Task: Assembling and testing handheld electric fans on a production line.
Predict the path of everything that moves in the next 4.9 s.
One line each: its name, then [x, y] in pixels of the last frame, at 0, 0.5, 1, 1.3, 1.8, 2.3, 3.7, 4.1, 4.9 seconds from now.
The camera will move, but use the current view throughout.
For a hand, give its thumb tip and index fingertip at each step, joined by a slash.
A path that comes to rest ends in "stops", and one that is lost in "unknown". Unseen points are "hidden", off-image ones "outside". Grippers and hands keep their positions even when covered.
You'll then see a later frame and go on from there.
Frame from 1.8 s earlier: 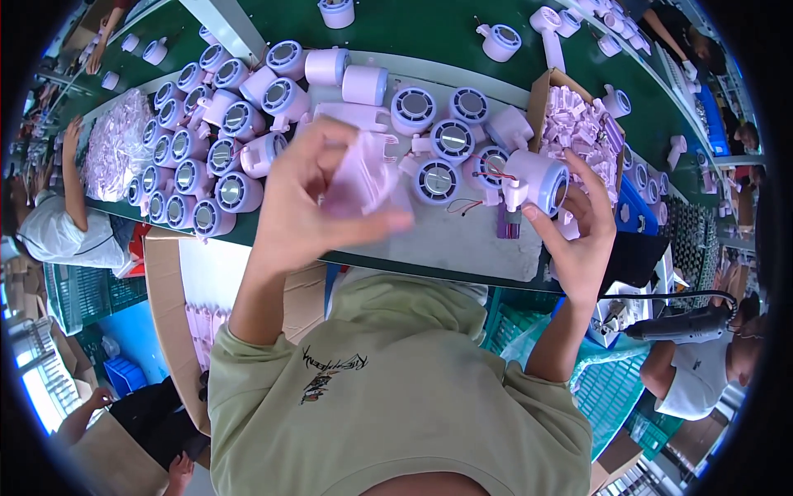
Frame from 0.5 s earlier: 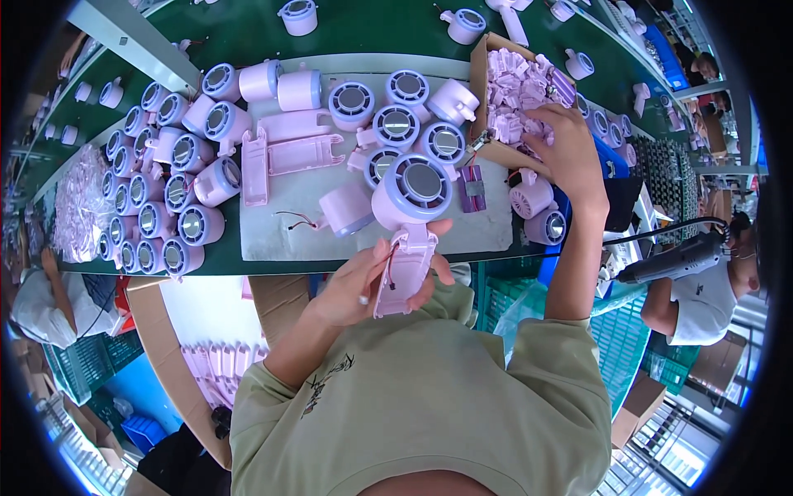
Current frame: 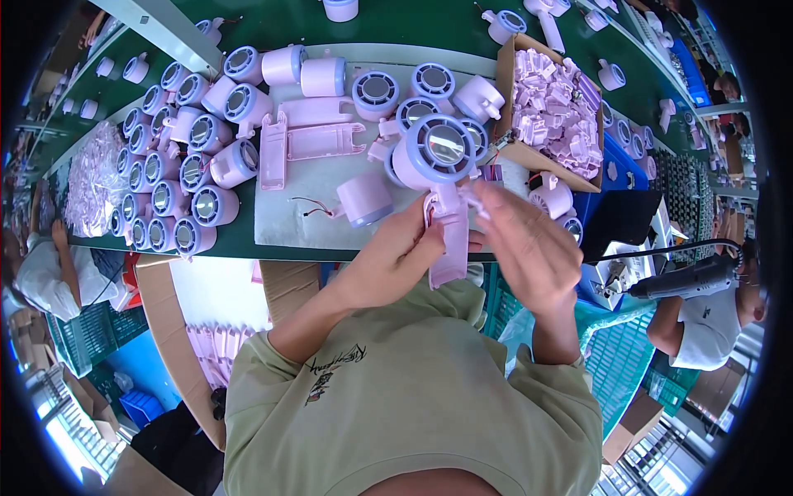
pink and lavender fan head: [435, 151] [442, 172] [452, 247] [454, 260] [467, 218] [512, 246] [552, 238] [555, 247] [542, 221]
pink handle shell: [449, 242] [452, 267] [456, 273] [458, 277] [463, 285] [467, 315] [496, 302] [497, 304] [504, 304]
small pink hinge cover: [472, 201] [452, 224] hidden hidden hidden [491, 284] [528, 274] [530, 279] [529, 266]
black electric screwdriver: [688, 278] [688, 278] [688, 278] [688, 278] [685, 328] [670, 342] [642, 332] [643, 331] [638, 336]
left hand: [445, 233]/[463, 191] [458, 258]/[467, 213] [468, 293]/[490, 237] [473, 289]/[500, 240] [462, 251]/[478, 234] [489, 270]/[497, 280] [535, 259]/[529, 267] [539, 269]/[530, 273] [529, 248]/[531, 264]
right hand: [496, 214]/[492, 188] [466, 252]/[465, 239] [459, 287]/[456, 263] [490, 283]/[493, 260] [672, 299]/[692, 311] [666, 301]/[675, 303] [659, 314]/[675, 308] [658, 314]/[676, 306] [659, 338]/[679, 333]

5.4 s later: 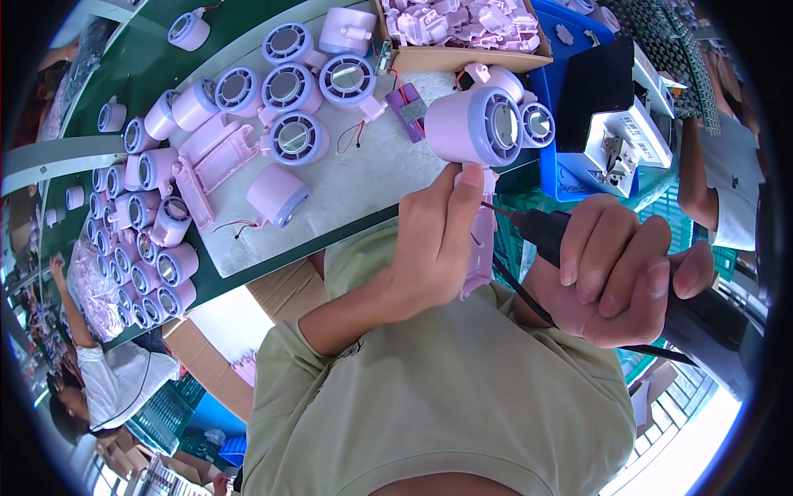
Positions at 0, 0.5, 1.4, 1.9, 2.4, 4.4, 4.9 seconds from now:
pink and lavender fan head: [475, 126] outside outside outside outside stops
pink handle shell: [480, 242] [299, 128] outside outside outside stops
small pink hinge cover: [488, 185] [324, 65] outside outside outside stops
black electric screwdriver: [644, 275] [707, 202] [674, 62] stops
left hand: [469, 172]/[484, 177] [335, 23]/[351, 75] outside outside [178, 166]/[182, 146] [178, 119]/[181, 109] [146, 172]/[149, 168]
right hand: [664, 269]/[688, 285] [682, 188]/[689, 166] [484, 203]/[499, 193] unknown

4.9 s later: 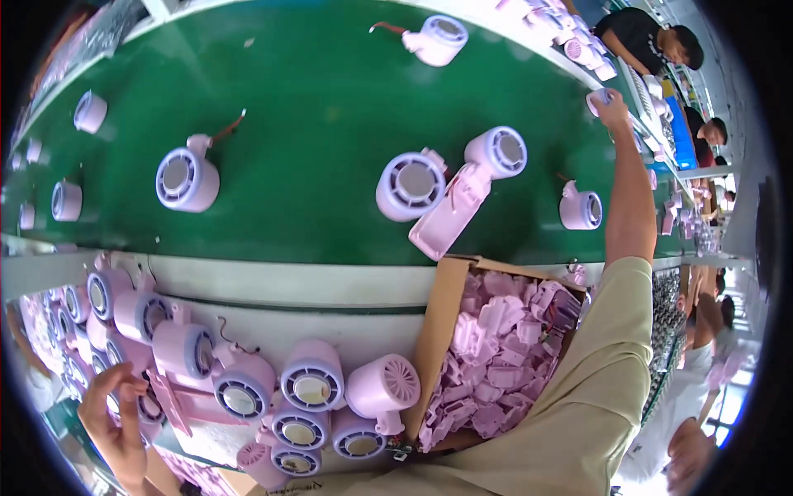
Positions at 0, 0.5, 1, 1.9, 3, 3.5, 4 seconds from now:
pink and lavender fan head: [600, 102] [564, 326] [457, 488] outside hidden hidden hidden
pink and lavender fan head: [260, 463] [260, 463] [260, 463] [271, 465] [311, 485] outside [339, 480]
pink handle shell: hidden [169, 395] [169, 395] [169, 395] [172, 395] outside outside
left hand: [125, 384]/[125, 366] [195, 482]/[191, 461] outside/[290, 490] [285, 478]/[284, 477] [186, 407]/[171, 400] outside/[334, 484] outside/[354, 489]
right hand: [591, 96]/[615, 94] [625, 44]/[636, 71] outside [584, 346]/[603, 334] outside/[309, 489] outside/[362, 487] [359, 494]/[362, 472]

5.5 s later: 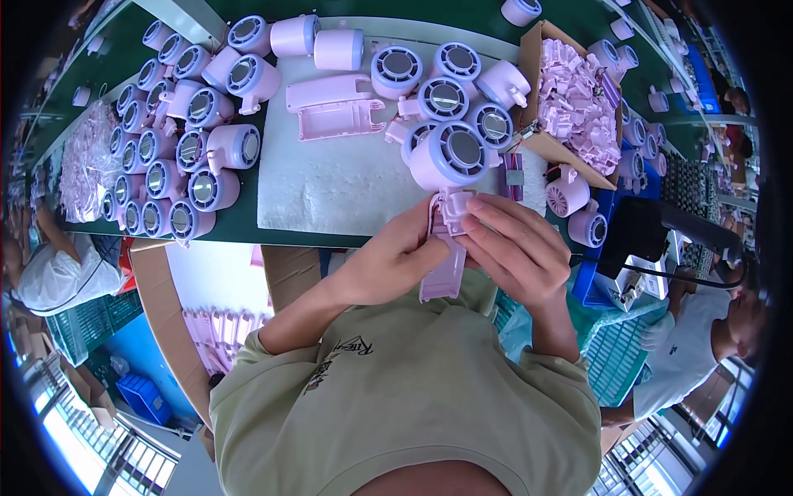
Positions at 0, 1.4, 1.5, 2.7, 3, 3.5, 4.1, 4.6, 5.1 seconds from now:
black electric screwdriver: [688, 226] [708, 243] [707, 258] [680, 352] [674, 355] [677, 254] stops
pink and lavender fan head: [449, 156] [444, 204] [453, 211] [525, 245] [533, 252] [649, 211] [642, 205] [619, 179] [633, 180]
pink handle shell: [444, 254] [474, 280] [473, 289] [500, 306] [508, 310] [630, 295] [619, 301] [596, 292] [606, 287]
small pink hinge cover: [456, 211] hidden hidden [507, 279] [515, 286] hidden hidden hidden hidden
left hand: [445, 239]/[469, 203] [452, 247]/[476, 227] [455, 252]/[478, 234] [513, 263]/[513, 276] [521, 271]/[519, 283] [633, 253]/[631, 252] [622, 237]/[618, 254] [597, 235]/[591, 242] [616, 223]/[604, 237]
right hand: [465, 238]/[470, 220] [694, 220]/[707, 239] [694, 231]/[707, 246] [675, 329]/[681, 326] [663, 326]/[668, 318] [603, 356]/[613, 329] [555, 303]/[586, 299] [572, 277]/[579, 275] [575, 269]/[591, 258]

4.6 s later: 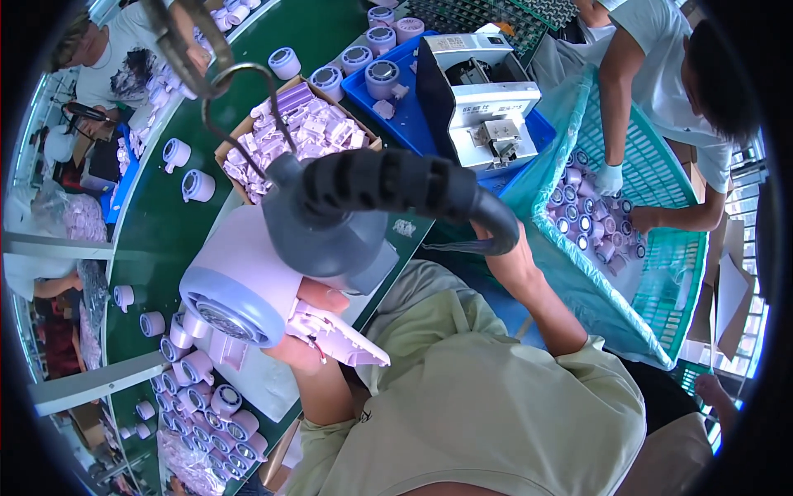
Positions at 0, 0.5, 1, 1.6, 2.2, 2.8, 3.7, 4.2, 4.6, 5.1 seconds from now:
black electric screwdriver: [325, 223] [325, 223] [325, 223] [325, 223] [426, 143] [548, 105] [331, 317] [323, 318] [296, 341] [440, 241]
pink and lavender fan head: [244, 279] [250, 259] [246, 261] [251, 257] [324, 241] [385, 272] [370, 226] [371, 225] [363, 230] [249, 249]
pink handle shell: [339, 337] [348, 327] [325, 343] [324, 337] [378, 329] [399, 338] [408, 299] [412, 299] [406, 302] [273, 334]
small pink hinge cover: hidden hidden hidden hidden [375, 290] [404, 308] [399, 261] [402, 260] [393, 265] [281, 286]
black and white screw feeder: [481, 99] [481, 99] [458, 96] [455, 48] [453, 102] stops
left hand: [260, 345]/[318, 296] [260, 317]/[326, 272] [256, 317]/[326, 272] [258, 317]/[338, 274] [318, 302]/[387, 252] [383, 299]/[421, 296] [374, 254]/[415, 245] [373, 254]/[415, 244] [366, 262]/[408, 250] [259, 275]/[299, 271]
right hand: [469, 215]/[472, 205] [456, 214]/[456, 186] [465, 95]/[467, 65] [465, 96]/[470, 65] [399, 194]/[393, 134] [530, 72]/[531, 59] [541, 219]/[472, 231] [527, 224]/[468, 225] [521, 288]/[455, 277] [640, 176]/[603, 144]

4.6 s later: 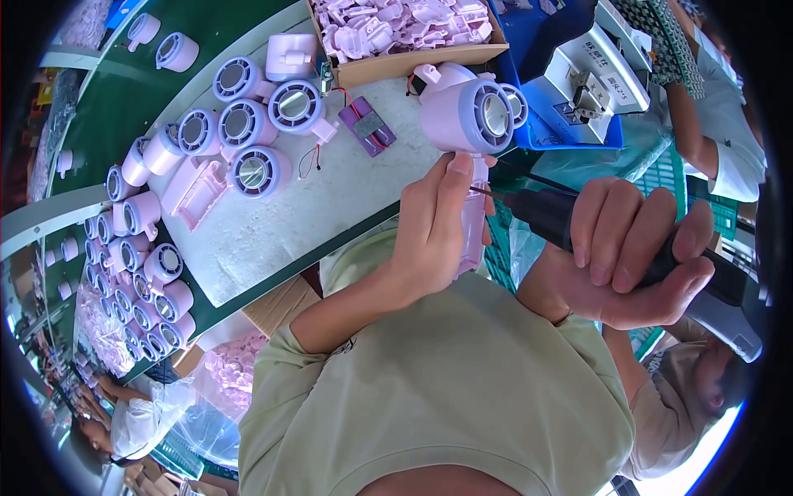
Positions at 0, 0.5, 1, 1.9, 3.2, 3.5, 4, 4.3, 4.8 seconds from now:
black electric screwdriver: [632, 254] [688, 205] outside stops
pink and lavender fan head: [468, 117] [334, 49] outside outside hidden hidden hidden hidden hidden
pink handle shell: [472, 223] [312, 192] outside outside stops
small pink hinge cover: [477, 174] [339, 126] hidden hidden hidden hidden hidden hidden hidden
pink and lavender fan head: outside outside outside outside [289, 145] [285, 161] [251, 168] [271, 157] [253, 102]
pink handle shell: [201, 195] [201, 195] [201, 195] [201, 195] [308, 236] [299, 247] [295, 259] [325, 241] [321, 169]
small pink hinge cover: hidden hidden hidden hidden hidden hidden hidden outside [286, 140]
left hand: [458, 154]/[491, 167] [325, 93]/[366, 119] outside [187, 238]/[167, 212] [325, 234]/[346, 207] [295, 231]/[340, 200] [267, 245]/[313, 176] [321, 241]/[330, 162] [315, 161]/[300, 112]
right hand: [707, 289]/[689, 251] [739, 260]/[737, 223] [629, 117]/[669, 122] outside [314, 182]/[250, 117] [324, 137]/[265, 79] outside outside [316, 143]/[299, 108]

